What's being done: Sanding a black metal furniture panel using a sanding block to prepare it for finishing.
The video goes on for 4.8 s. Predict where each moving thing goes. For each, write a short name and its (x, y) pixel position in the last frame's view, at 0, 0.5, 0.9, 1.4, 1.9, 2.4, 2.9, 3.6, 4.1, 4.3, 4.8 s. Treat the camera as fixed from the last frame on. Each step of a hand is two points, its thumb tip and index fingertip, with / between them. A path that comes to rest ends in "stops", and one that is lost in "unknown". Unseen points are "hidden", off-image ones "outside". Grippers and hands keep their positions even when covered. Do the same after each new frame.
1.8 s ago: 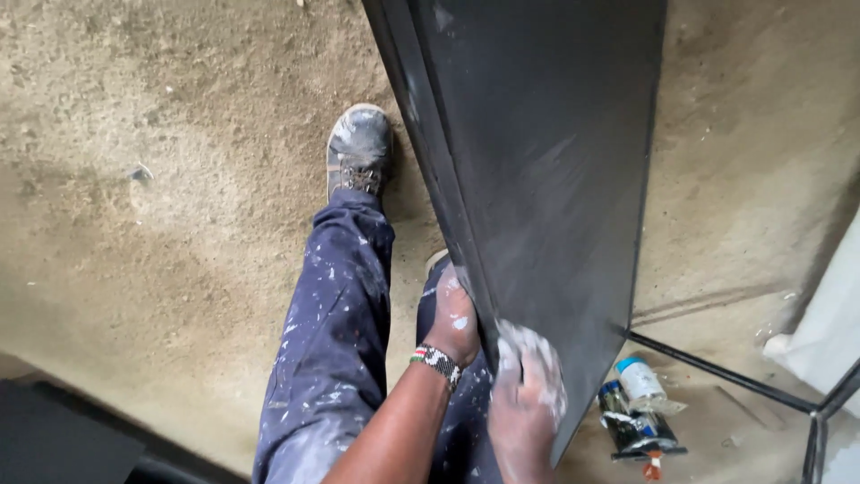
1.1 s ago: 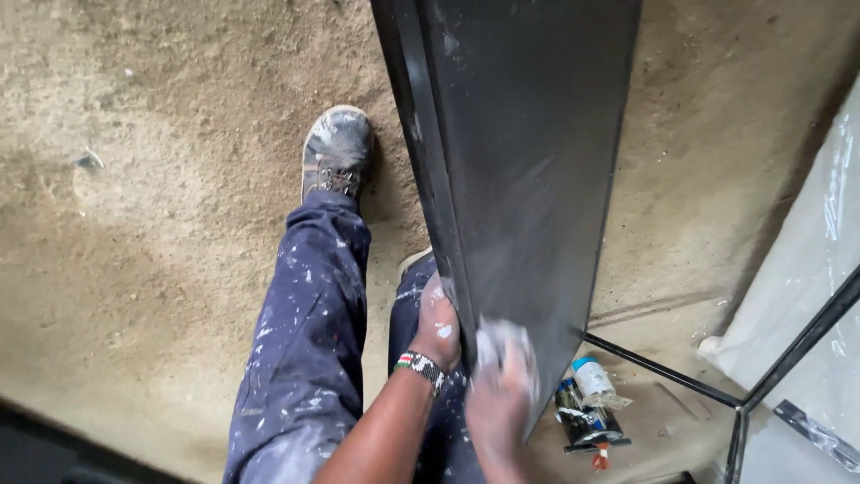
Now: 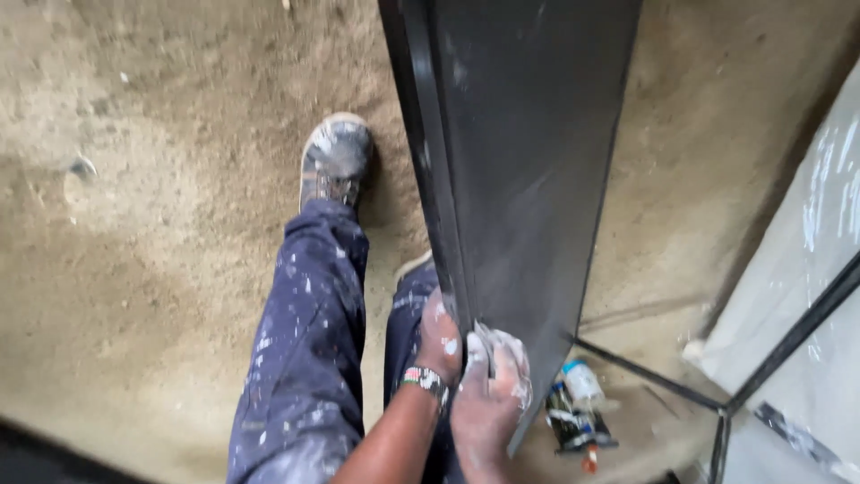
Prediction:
black metal furniture frame with panel: (517, 175) (521, 183) (509, 170) (507, 172) (518, 178) (535, 191) (544, 207) (551, 186) (532, 172) (517, 173) (513, 186)
folded grey sandpaper: (488, 347) (486, 379) (483, 375) (474, 358) (470, 277) (495, 344) (514, 344) (486, 295) (443, 147) (450, 269) (393, 40)
left hand: (461, 299)/(468, 285) (453, 303)/(465, 285) (448, 290)/(462, 278) (449, 298)/(457, 292) (438, 300)/(450, 291) (461, 366)/(478, 323) (451, 299)/(481, 245) (432, 126)/(380, 22) (410, 184)/(412, 194) (421, 182)/(422, 195) (402, 179)/(420, 187)
right hand: (475, 350)/(476, 334) (475, 388)/(476, 370) (474, 387)/(472, 360) (470, 388)/(470, 349) (467, 291)/(484, 271) (500, 353)/(501, 345) (523, 350)/(516, 339) (477, 306)/(481, 279) (419, 168)/(426, 160) (430, 275)/(444, 264) (378, 67)/(392, 16)

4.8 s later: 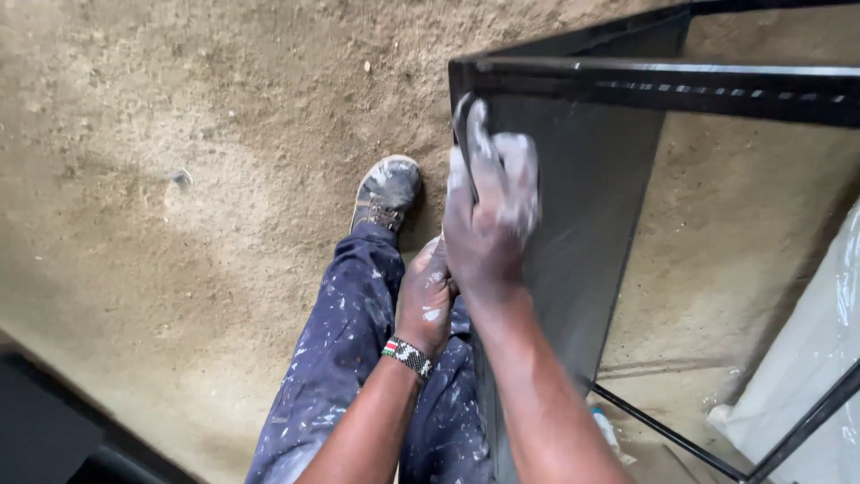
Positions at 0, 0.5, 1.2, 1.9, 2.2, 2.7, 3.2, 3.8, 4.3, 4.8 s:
black metal furniture frame with panel: (558, 249) (558, 244) (537, 255) (553, 228) (551, 236) (578, 256) (582, 255) (563, 245) (584, 258) (602, 287)
folded grey sandpaper: (465, 134) (483, 232) (551, 211) (554, 279) (516, 286) (533, 202) (533, 209) (533, 295) (535, 191) (548, 191)
left hand: (456, 234)/(471, 241) (469, 262)/(461, 230) (473, 272)/(457, 234) (461, 270)/(456, 231) (455, 262)/(453, 235) (484, 278)/(480, 246) (474, 280)/(478, 253) (460, 267)/(479, 253) (438, 233)/(468, 247) (462, 248)/(499, 244)
right hand: (450, 153)/(467, 118) (459, 240)/(474, 227) (529, 222)/(558, 208) (563, 287)/(549, 279) (498, 289)/(534, 273) (505, 202)/(526, 219) (506, 212)/(522, 216) (500, 286)/(518, 304) (502, 184)/(520, 210) (520, 187)/(528, 206)

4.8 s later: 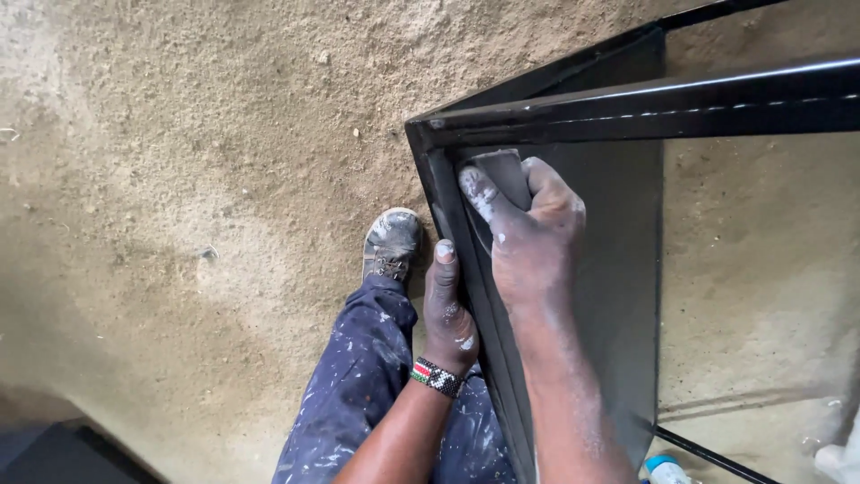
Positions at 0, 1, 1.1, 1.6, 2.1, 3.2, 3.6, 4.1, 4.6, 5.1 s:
black metal furniture frame with panel: (591, 269) (570, 258) (574, 267) (577, 268) (578, 263) (597, 287) (579, 271) (592, 288) (592, 283) (599, 286)
folded grey sandpaper: (500, 179) (523, 300) (531, 302) (528, 300) (534, 301) (519, 289) (521, 319) (508, 253) (495, 179) (497, 178)
left hand: (443, 251)/(482, 245) (471, 271)/(453, 240) (446, 262)/(476, 254) (470, 282)/(469, 254) (478, 278)/(473, 249) (437, 211)/(473, 222) (419, 205)/(452, 218) (432, 210)/(471, 222) (425, 217)/(454, 220) (435, 221)/(461, 204)
right hand: (474, 180)/(486, 195) (496, 299)/(516, 301) (497, 293)/(516, 300) (502, 296)/(513, 300) (531, 320)/(520, 290) (495, 285)/(511, 289) (502, 317)/(517, 316) (485, 249)/(497, 256) (475, 176)/(483, 204) (477, 179)/(479, 184)

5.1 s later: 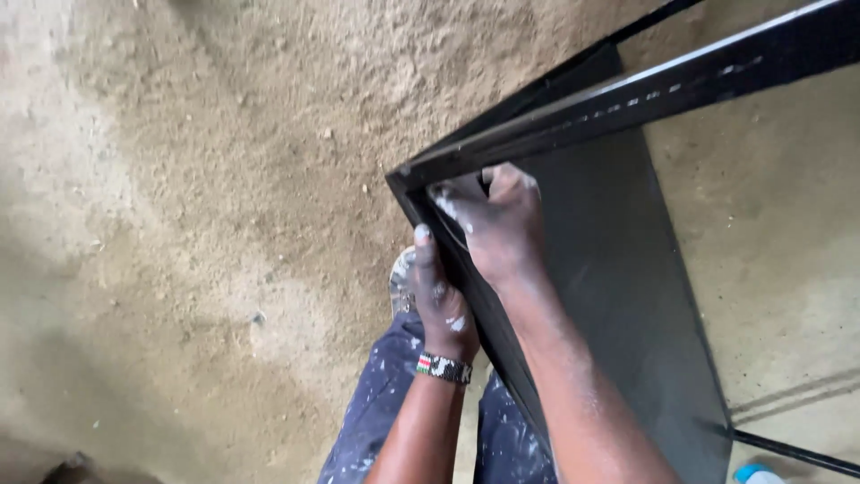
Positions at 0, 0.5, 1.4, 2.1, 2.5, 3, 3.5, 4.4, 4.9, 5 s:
black metal furniture frame with panel: (598, 276) (584, 269) (571, 264) (584, 280) (590, 269) (593, 268) (564, 266) (534, 248) (549, 239) (547, 246)
folded grey sandpaper: (464, 192) (502, 286) (536, 332) (473, 218) (510, 276) (492, 209) (518, 347) (613, 273) (580, 386) (571, 381)
left hand: (425, 245)/(448, 225) (418, 240)/(459, 237) (427, 245)/(467, 234) (422, 249)/(451, 238) (427, 241)/(461, 239) (431, 239)/(463, 237) (425, 250)/(457, 227) (441, 289)/(479, 265) (474, 306)/(451, 275) (442, 296)/(477, 278)
right hand: (446, 198)/(449, 201) (486, 280)/(503, 294) (522, 332)/(545, 327) (445, 216)/(481, 226) (477, 275)/(521, 256) (463, 217)/(492, 225) (512, 361)/(517, 345) (645, 204)/(579, 192) (561, 312)/(502, 351) (594, 330)/(559, 302)

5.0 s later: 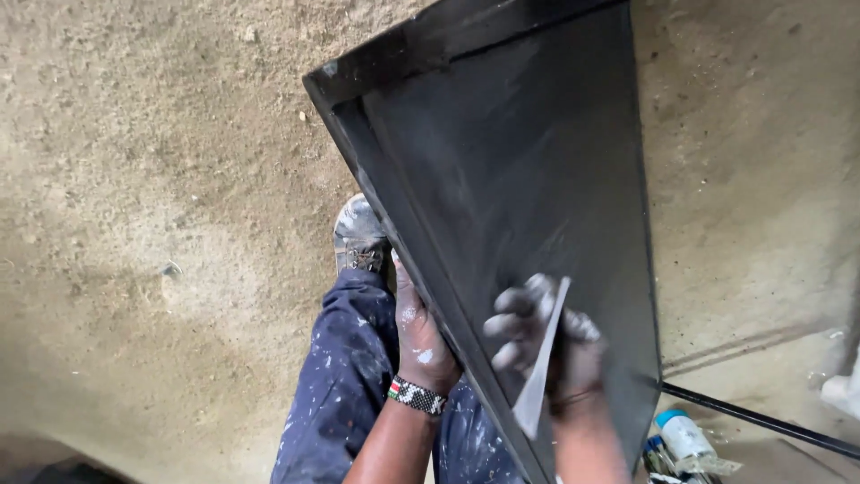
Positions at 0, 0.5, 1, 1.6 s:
black metal furniture frame with panel: (524, 215) (518, 219) (517, 228) (520, 238)
folded grey sandpaper: (540, 366) (552, 361) (518, 406) (516, 391)
left hand: (402, 270)/(442, 247) (396, 274)/(434, 249) (401, 288)/(439, 264) (409, 298)/(443, 273)
right hand: (569, 313)/(533, 279) (542, 364)/(530, 360) (498, 427)/(508, 393) (506, 409)/(510, 375)

